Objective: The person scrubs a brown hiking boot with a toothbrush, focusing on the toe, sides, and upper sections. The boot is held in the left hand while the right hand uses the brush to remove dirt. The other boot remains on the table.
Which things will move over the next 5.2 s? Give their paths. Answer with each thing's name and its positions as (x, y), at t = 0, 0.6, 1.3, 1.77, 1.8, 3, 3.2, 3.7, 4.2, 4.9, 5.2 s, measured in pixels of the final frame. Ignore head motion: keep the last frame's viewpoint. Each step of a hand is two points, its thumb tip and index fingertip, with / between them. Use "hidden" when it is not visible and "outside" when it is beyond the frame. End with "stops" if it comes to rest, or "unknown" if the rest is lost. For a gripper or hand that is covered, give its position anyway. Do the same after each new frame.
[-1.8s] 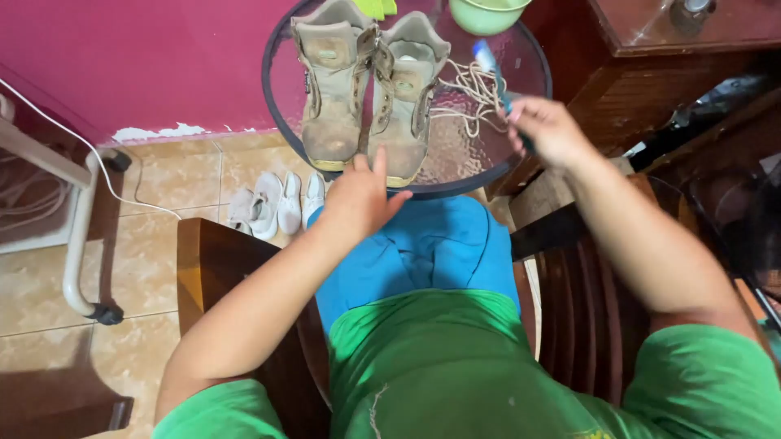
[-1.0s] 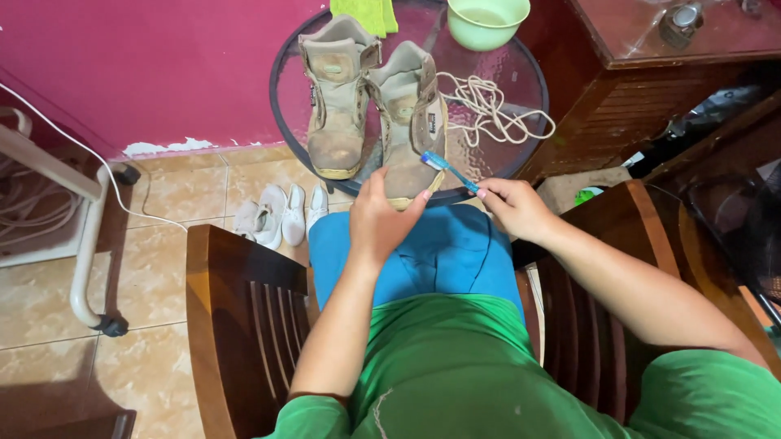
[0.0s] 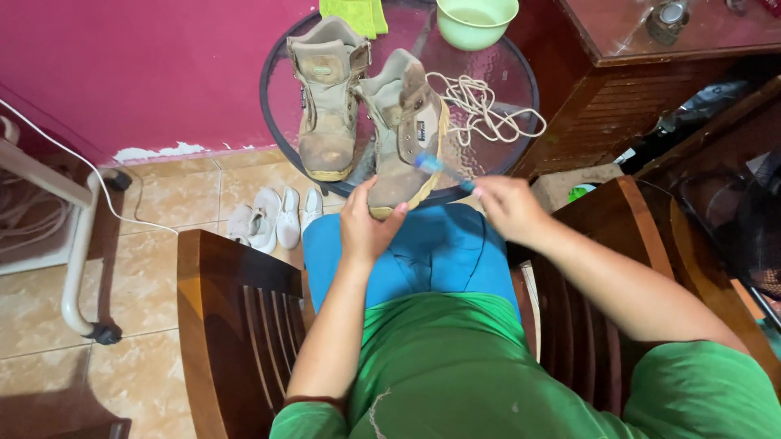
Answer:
brown hiking boot: (406, 132) (407, 134) (417, 134) (428, 139) (430, 139) (429, 137) (418, 135) (420, 134) (404, 137) (423, 153) (423, 154)
blue toothbrush: (451, 174) (473, 152) (416, 186) (434, 167) (433, 168) (437, 222) (453, 210) (467, 195) (472, 170) (446, 200) (471, 173)
left hand: (406, 206)/(376, 178) (407, 206)/(379, 177) (413, 211)/(383, 173) (418, 215)/(380, 175) (417, 215)/(380, 175) (424, 217)/(396, 181) (424, 213)/(390, 180) (428, 206)/(396, 180) (403, 213)/(373, 183) (377, 213)/(366, 186) (382, 212)/(369, 184)
right hand: (479, 191)/(470, 189) (489, 173)/(480, 170) (446, 195)/(441, 190) (460, 180)/(465, 175) (459, 177)/(463, 172) (458, 232)/(453, 223) (485, 223)/(486, 220) (497, 209)/(499, 202) (495, 188)/(488, 179) (470, 212)/(461, 206) (492, 190)/(485, 182)

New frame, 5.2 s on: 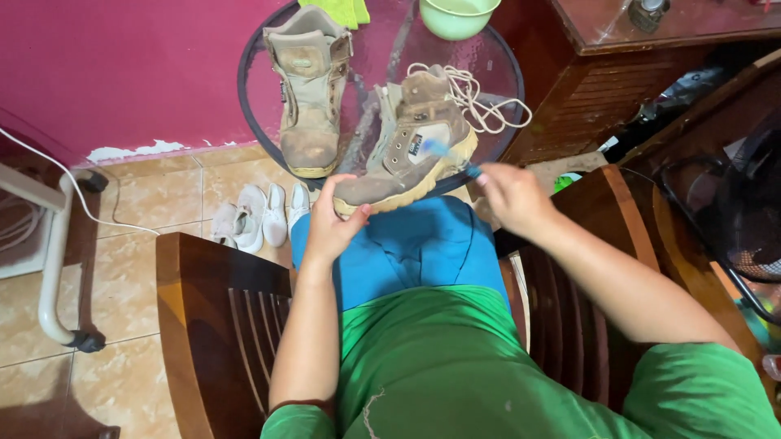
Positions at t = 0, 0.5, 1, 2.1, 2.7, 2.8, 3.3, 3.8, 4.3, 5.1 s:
brown hiking boot: (410, 144) (417, 144) (418, 141) (417, 145) (420, 147) (420, 147) (420, 147) (416, 146) (434, 142) (437, 141)
blue toothbrush: (459, 162) (482, 130) (434, 169) (434, 160) (474, 116) (455, 136) (494, 87) (464, 130) (431, 215) (432, 177)
left hand: (370, 205)/(356, 177) (386, 203)/(364, 175) (388, 204)/(364, 174) (387, 211)/(364, 179) (389, 213)/(364, 180) (389, 212)/(364, 179) (389, 213)/(363, 180) (390, 208)/(365, 180) (422, 220)/(386, 184) (415, 220)/(383, 173)
right hand: (481, 179)/(474, 171) (497, 154)/(494, 146) (466, 180)/(461, 167) (465, 167)/(456, 153) (495, 130)/(486, 120) (485, 146)/(475, 136) (512, 111)/(506, 105) (486, 146)/(480, 138) (453, 220)/(448, 213) (475, 199)/(447, 179)

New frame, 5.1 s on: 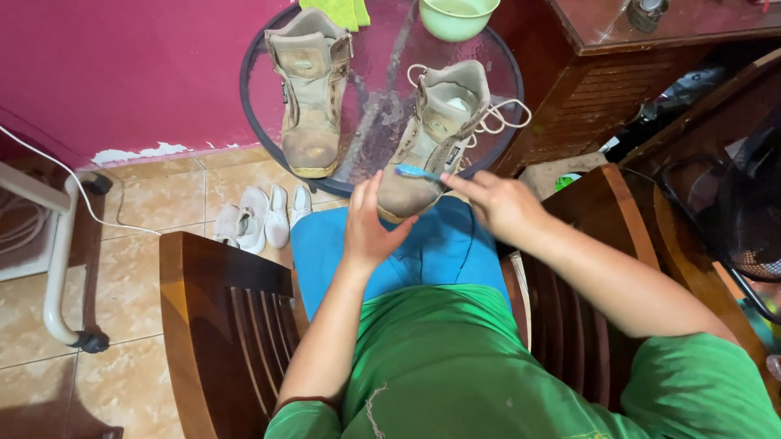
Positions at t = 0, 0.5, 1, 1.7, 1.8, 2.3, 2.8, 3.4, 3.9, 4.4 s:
brown hiking boot: (434, 140) (433, 139) (414, 128) (409, 127) (411, 127) (414, 131) (423, 132) (424, 133) stops
blue toothbrush: (430, 177) (435, 183) (428, 191) (439, 168) (419, 203) (454, 154) (464, 149) (448, 177) (470, 145) (480, 130)
left hand: (414, 219)/(381, 173) (421, 222)/(386, 180) (411, 212)/(378, 175) (404, 207)/(371, 180) (403, 209)/(372, 178) stops
right hand: (473, 198)/(444, 178) (479, 208)/(448, 187) (475, 208)/(447, 197) (479, 192)/(456, 179) (469, 212)/(441, 205) (494, 174)/(466, 160) (497, 171)/(474, 154) (485, 182)/(459, 173) (499, 162)/(482, 148) (507, 155)/(489, 138)

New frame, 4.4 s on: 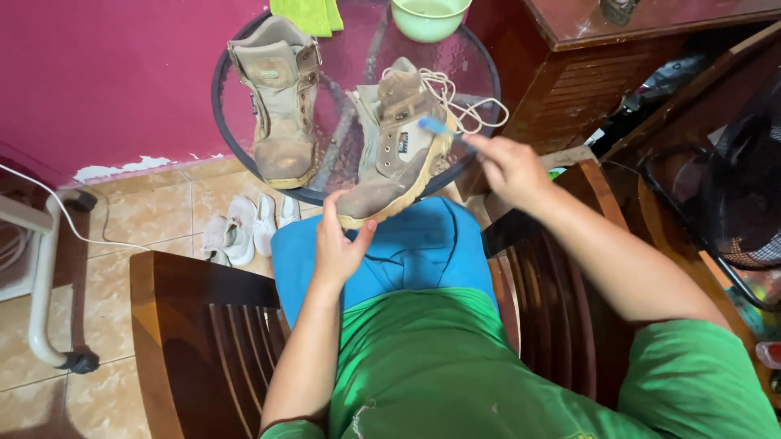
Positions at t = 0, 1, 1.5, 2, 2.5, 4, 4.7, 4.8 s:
brown hiking boot: (397, 145) (408, 154) (409, 156) (410, 154) (405, 155) (400, 159) stops
blue toothbrush: (453, 133) (428, 182) (442, 146) (426, 177) (431, 168) (427, 197) (483, 128) (460, 160)
left hand: (374, 220)/(348, 190) (379, 231)/(353, 194) (387, 234)/(361, 195) (383, 230)/(357, 193) (360, 225)/(343, 194) (365, 220)/(341, 196) (359, 217)/(337, 193) (358, 218)/(336, 194)
right hand: (481, 157)/(462, 141) (473, 189)/(446, 179) (482, 160)/(462, 148) (469, 190)/(443, 176) (472, 178)/(446, 168) (452, 202)/(441, 187) (495, 145)/(495, 136) (479, 170)/(474, 161)

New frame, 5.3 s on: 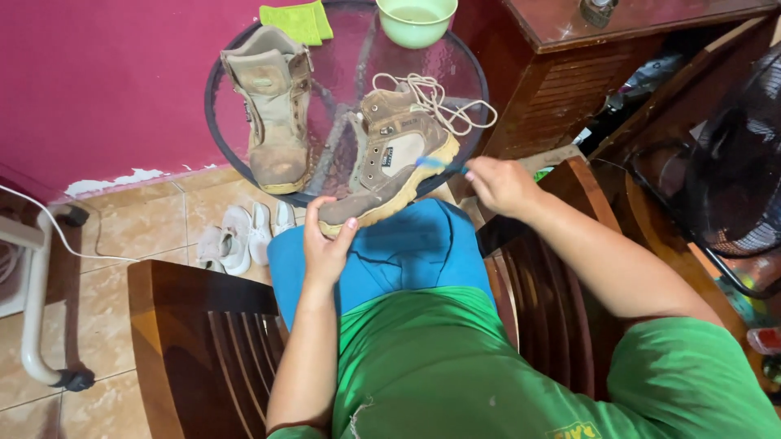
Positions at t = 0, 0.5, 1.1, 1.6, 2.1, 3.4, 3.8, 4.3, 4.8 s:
brown hiking boot: (392, 157) (391, 160) (397, 164) (400, 165) (404, 168) stops
blue toothbrush: (449, 167) (468, 133) (472, 133) (441, 159) (407, 204) (450, 131) (450, 119) (468, 109) (471, 108)
left hand: (358, 220)/(336, 200) (358, 220)/(336, 200) (367, 226)/(339, 197) (368, 229)/(340, 199) (375, 234)/(346, 201) (380, 235)/(352, 202) stops
right hand: (468, 174)/(465, 170) (485, 148)/(484, 141) (485, 148)/(484, 139) (464, 173)/(453, 158) (452, 206)/(436, 198) (473, 146)/(465, 134) (474, 136)/(465, 122) (487, 128)/(478, 114) (488, 129)/(483, 119)

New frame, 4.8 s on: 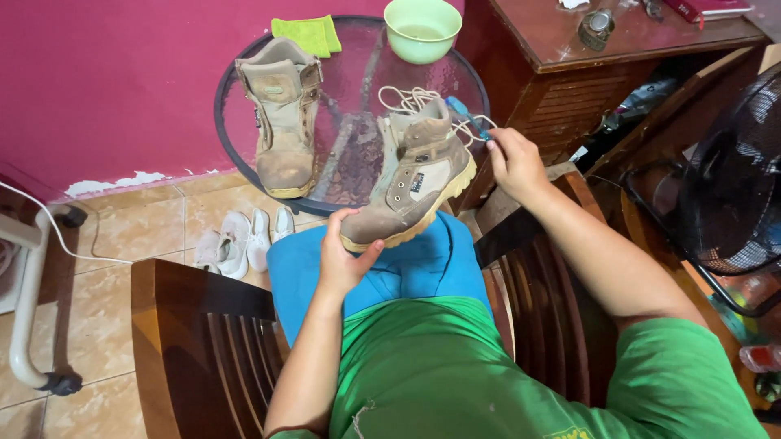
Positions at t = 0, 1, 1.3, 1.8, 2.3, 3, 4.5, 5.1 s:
blue toothbrush: (473, 122) (472, 118) (461, 138) (469, 138) (473, 125) (469, 133) (482, 140) (463, 177)
right hand: (490, 142)/(485, 133) (490, 143)/(483, 136) (476, 155)/(470, 146) (483, 153)/(478, 142) (488, 143)/(482, 133) (486, 150)/(478, 142) (500, 143)/(496, 143) (481, 153)/(495, 178)

